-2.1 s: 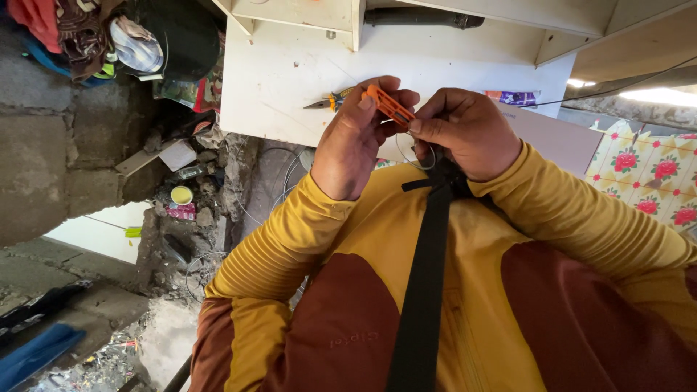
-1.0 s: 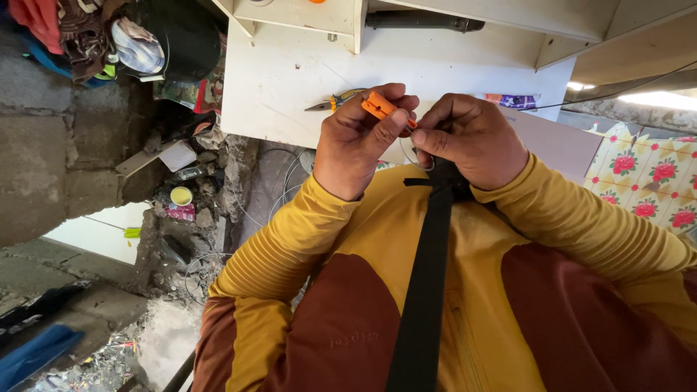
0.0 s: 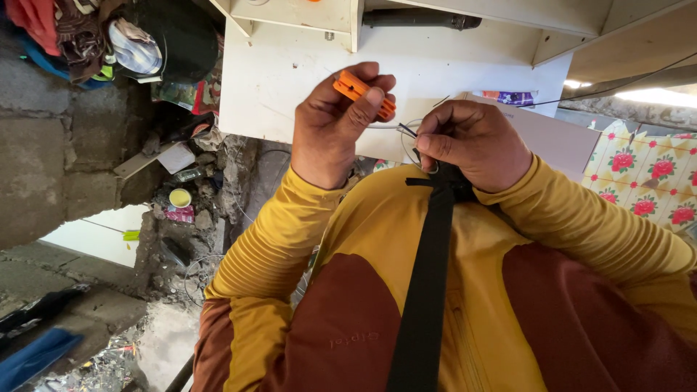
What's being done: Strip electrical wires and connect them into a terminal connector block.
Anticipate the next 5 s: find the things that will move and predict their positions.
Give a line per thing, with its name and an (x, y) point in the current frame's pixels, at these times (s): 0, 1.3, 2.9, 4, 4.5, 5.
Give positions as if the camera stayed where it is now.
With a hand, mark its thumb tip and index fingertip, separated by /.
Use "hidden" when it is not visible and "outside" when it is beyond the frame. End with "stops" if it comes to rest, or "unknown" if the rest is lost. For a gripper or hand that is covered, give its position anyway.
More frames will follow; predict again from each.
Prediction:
orange wire stripping tool: (364, 95) (349, 105) (315, 85) (325, 100) (307, 87) hidden
left hand: (373, 97)/(375, 70) (391, 126)/(358, 94) (358, 99)/(319, 70) (367, 107)/(329, 85) (287, 58)/(302, 59) (341, 108)/(337, 94)

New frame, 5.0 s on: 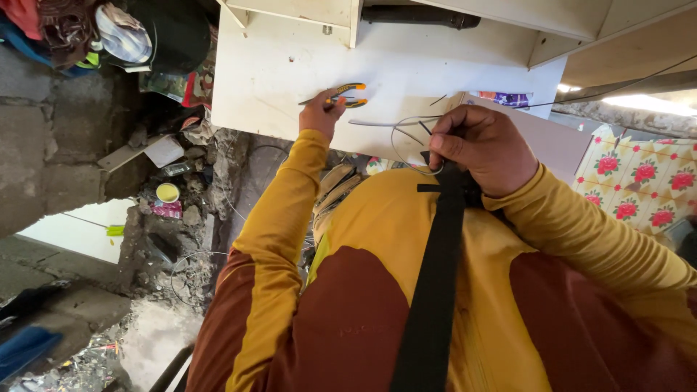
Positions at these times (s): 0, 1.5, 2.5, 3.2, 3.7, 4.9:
thin black cable: (428, 133) (407, 113) (401, 97) (432, 123) (433, 121) (426, 120)
left hand: (341, 106)/(338, 92) (398, 112)/(406, 103) (402, 122)/(418, 117) (345, 172)/(344, 170) (358, 180)/(368, 168) (359, 181)/(365, 161)
right hand: (437, 140)/(437, 137) (521, 126)/(517, 124) (400, 138)/(396, 127) (436, 142)/(429, 140) (432, 140)/(426, 140) (427, 138)/(425, 141)

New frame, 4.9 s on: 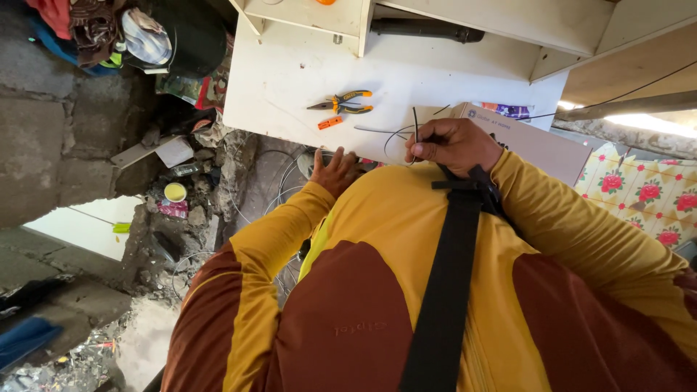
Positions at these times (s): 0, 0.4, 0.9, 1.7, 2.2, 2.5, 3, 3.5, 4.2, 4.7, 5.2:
thin black cable: (416, 128) (418, 128) (419, 128) (424, 124) (417, 126) (417, 127) (434, 111) (463, 99) (446, 108) (441, 114) (435, 119)
small clear plastic packet: hidden hidden hidden hidden hidden hidden (352, 130) (418, 130) (406, 134) (398, 137) (381, 85)
green and white connector: hidden hidden hidden hidden hidden hidden hidden (419, 136) (407, 134) (398, 132) (376, 80)
left hand: (354, 188)/(361, 168) (345, 188)/(348, 179) (349, 195)/(351, 178) (331, 189)/(329, 163) (344, 193)/(345, 177) (344, 187)/(344, 170) (349, 132)/(350, 117) (409, 128)/(416, 133) (413, 124)/(408, 119) (387, 101)/(390, 101) (346, 54)/(353, 57)
right hand: (416, 146)/(415, 149) (417, 147)/(415, 150) (418, 146)/(418, 150) (421, 143)/(418, 147) (417, 144)/(415, 147) (417, 146)/(417, 149) (421, 139)/(414, 141) (427, 117)/(425, 110) (419, 124)/(421, 119) (416, 114)/(417, 111) (425, 122)/(429, 120)

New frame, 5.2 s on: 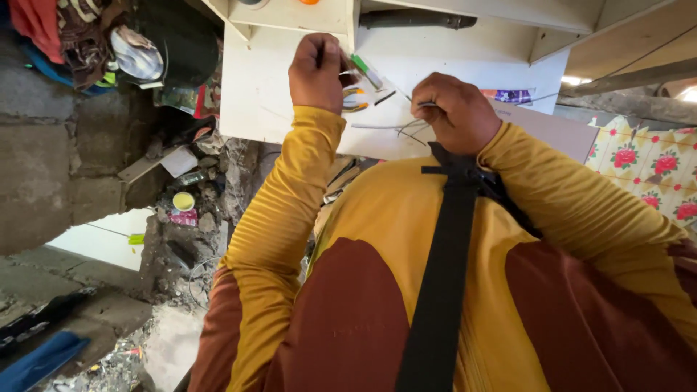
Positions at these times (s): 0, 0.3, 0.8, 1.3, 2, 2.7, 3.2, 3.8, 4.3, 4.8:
thin black cable: (426, 105) (432, 105) (422, 70) (414, 76) (407, 81) (389, 94) (390, 86) (390, 96) (409, 83) (394, 93)
small clear plastic packet: (370, 75) (363, 72) (390, 96) (390, 88) (353, 103) (360, 101) (366, 85) (379, 83) (334, 81) (334, 81)
green and white connector: (365, 70) (356, 64) (390, 83) (403, 74) (389, 108) (383, 112) (383, 112) (383, 112) (383, 112) hidden
left hand: (333, 46)/(339, 48) (321, 38)/(329, 41) (378, 62)/(382, 60) (376, 65)/(380, 61) (339, 91)/(340, 88) (354, 86)/(356, 83) (369, 113)/(368, 96) (375, 112)/(366, 91) (369, 112)/(362, 88) (370, 111)/(370, 105)
right hand: (416, 109)/(419, 106) (425, 112)/(425, 108) (393, 93)/(398, 75) (403, 90)/(406, 73) (400, 100)/(401, 95) (380, 106)/(379, 100) (381, 101)/(383, 98) (381, 114)/(385, 101) (392, 101)/(393, 98) (379, 113)/(380, 106)

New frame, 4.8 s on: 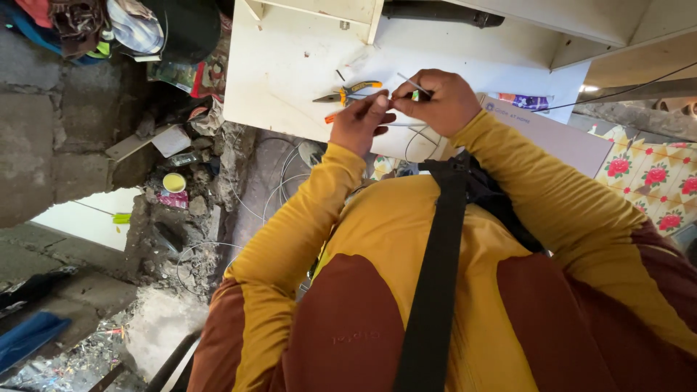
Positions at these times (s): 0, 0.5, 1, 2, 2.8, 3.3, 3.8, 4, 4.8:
thin black cable: (415, 85) (367, 100) (345, 104) (367, 112) (394, 129) (398, 133) stops
small orange connector cap: hidden hidden hidden (396, 107) (413, 120) (405, 126) (410, 127) (418, 124) (426, 120)
left hand: (385, 101)/(384, 94) (373, 108)/(367, 94) (350, 107)/(353, 101) (367, 126)/(369, 114) (394, 143)/(390, 138) (400, 147)/(398, 145) (404, 150)/(402, 144) stops
right hand: (398, 105)/(398, 98) (369, 129)/(363, 104) (361, 134)/(358, 115) (405, 112)/(390, 101) (423, 128)/(425, 111) (418, 133)/(416, 118) (421, 134)/(415, 118) (427, 130)/(421, 116) (435, 122)/(430, 104)

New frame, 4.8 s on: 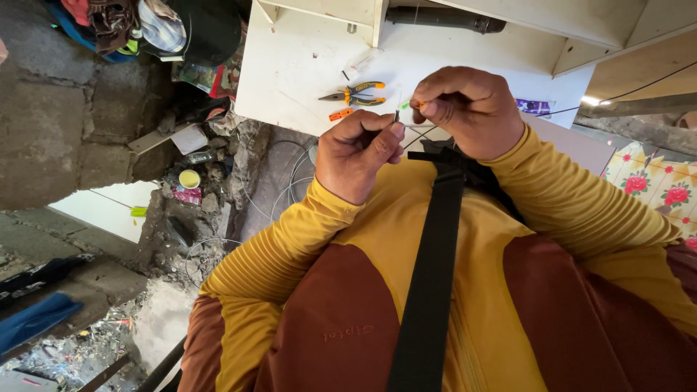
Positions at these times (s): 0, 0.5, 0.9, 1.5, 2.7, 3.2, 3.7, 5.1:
thin black cable: (396, 119) (407, 126) (411, 128) (414, 137) (408, 133) (403, 130) (413, 128) (408, 139)
small orange connector cap: (420, 107) (418, 125) (419, 126) (422, 133) (414, 130) (409, 125) (421, 126) (413, 136)
left hand: (397, 132)/(396, 126) (404, 139)/(405, 130) (408, 143)/(409, 135) (409, 149)/(407, 145) (404, 143)/(399, 136) (400, 134)/(394, 135) (404, 135)/(411, 130) (396, 139)/(405, 144)
right hand: (428, 108)/(425, 91) (420, 126)/(419, 116) (419, 128)/(416, 117) (422, 136)/(417, 128) (419, 139)/(414, 120) (408, 141)/(412, 124) (418, 131)/(424, 116) (419, 145)/(413, 121)

